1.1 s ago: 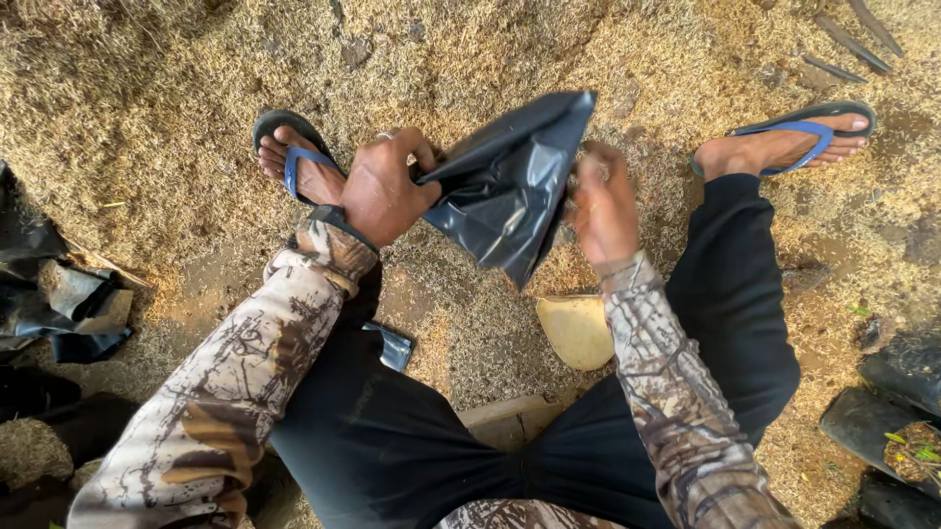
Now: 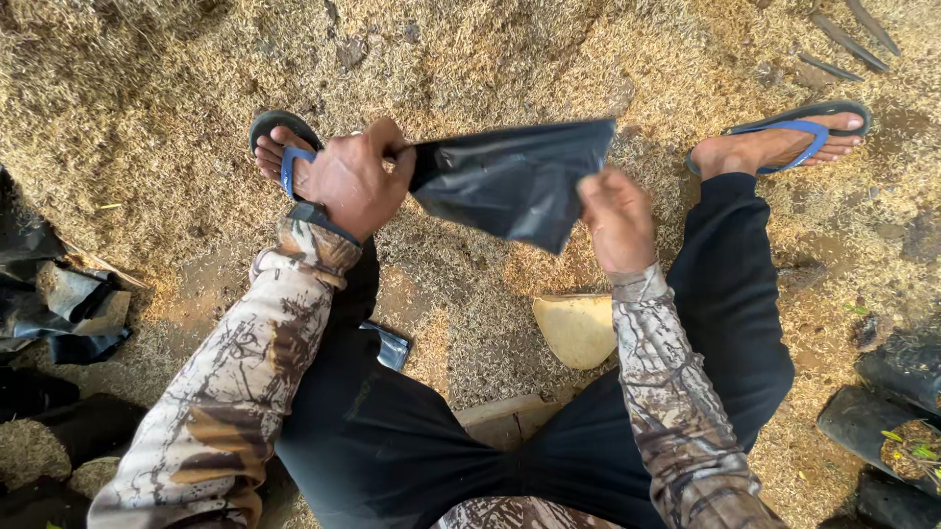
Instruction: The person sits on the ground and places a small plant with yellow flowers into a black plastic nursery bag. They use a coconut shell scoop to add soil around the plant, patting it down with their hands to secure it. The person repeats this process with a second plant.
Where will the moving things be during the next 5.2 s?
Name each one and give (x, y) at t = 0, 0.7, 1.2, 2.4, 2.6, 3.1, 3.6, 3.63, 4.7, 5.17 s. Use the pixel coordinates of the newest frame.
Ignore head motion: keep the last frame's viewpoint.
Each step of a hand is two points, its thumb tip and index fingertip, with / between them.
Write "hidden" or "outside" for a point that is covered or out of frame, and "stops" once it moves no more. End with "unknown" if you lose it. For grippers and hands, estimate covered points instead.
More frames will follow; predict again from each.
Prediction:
black plastic nursery bag: (515, 179) (576, 251) (577, 229) (562, 244) (553, 228) (543, 179) (602, 257) (608, 255) (508, 205) (403, 164)
pale yellow scoop: (575, 328) (575, 328) (575, 328) (575, 328) (575, 328) (575, 328) (575, 328) (575, 328) (575, 328) (535, 262)
left hand: (400, 153)/(391, 155) (479, 217)/(492, 186) (478, 169)/(468, 158) (459, 201)/(465, 175) (453, 189)/(453, 162) (439, 130)/(427, 144) (500, 215)/(536, 181) (501, 218)/(539, 178) (492, 222)/(467, 237) (348, 154)/(345, 139)
right hand: (588, 185)/(587, 203) (566, 221)/(545, 217) (578, 206)/(553, 200) (593, 204)/(564, 186) (607, 214)/(578, 192) (602, 234)/(580, 220) (600, 215)/(578, 189) (595, 219)/(573, 193) (579, 296)/(583, 280) (582, 279)/(569, 267)

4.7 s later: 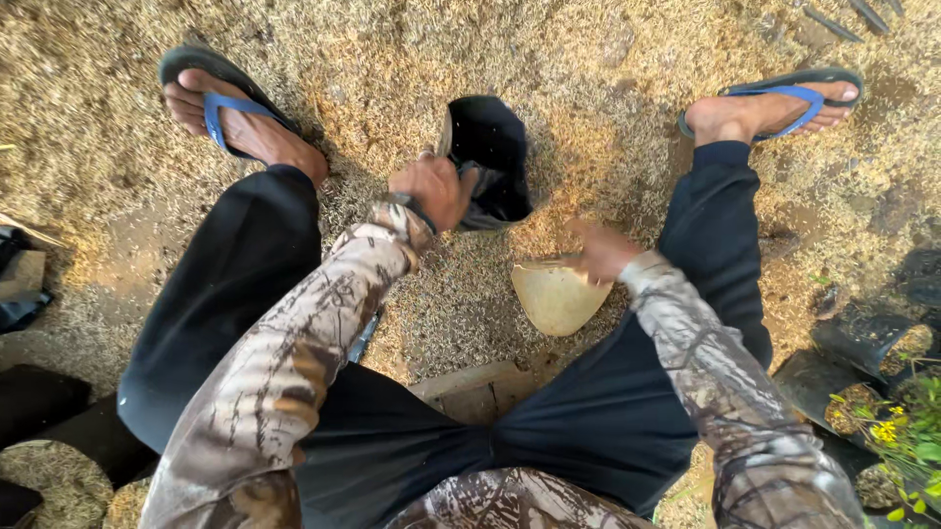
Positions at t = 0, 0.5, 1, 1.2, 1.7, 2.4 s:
black plastic nursery bag: (487, 162) (369, 110) (343, 119) (353, 111) (349, 106) (337, 94)
pale yellow scoop: (559, 294) (524, 235) (556, 184) (500, 191) (516, 88) outside
left hand: (469, 180)/(440, 195) (302, 95)/(297, 76) (246, 73)/(238, 53) (250, 70)/(239, 61) (243, 63)/(231, 54) (254, 73)/(247, 31)
right hand: (557, 261)/(561, 242) (561, 244)/(549, 231) (595, 170)/(630, 159) (558, 219)/(552, 194) (549, 141)/(577, 86) (543, 59)/outside

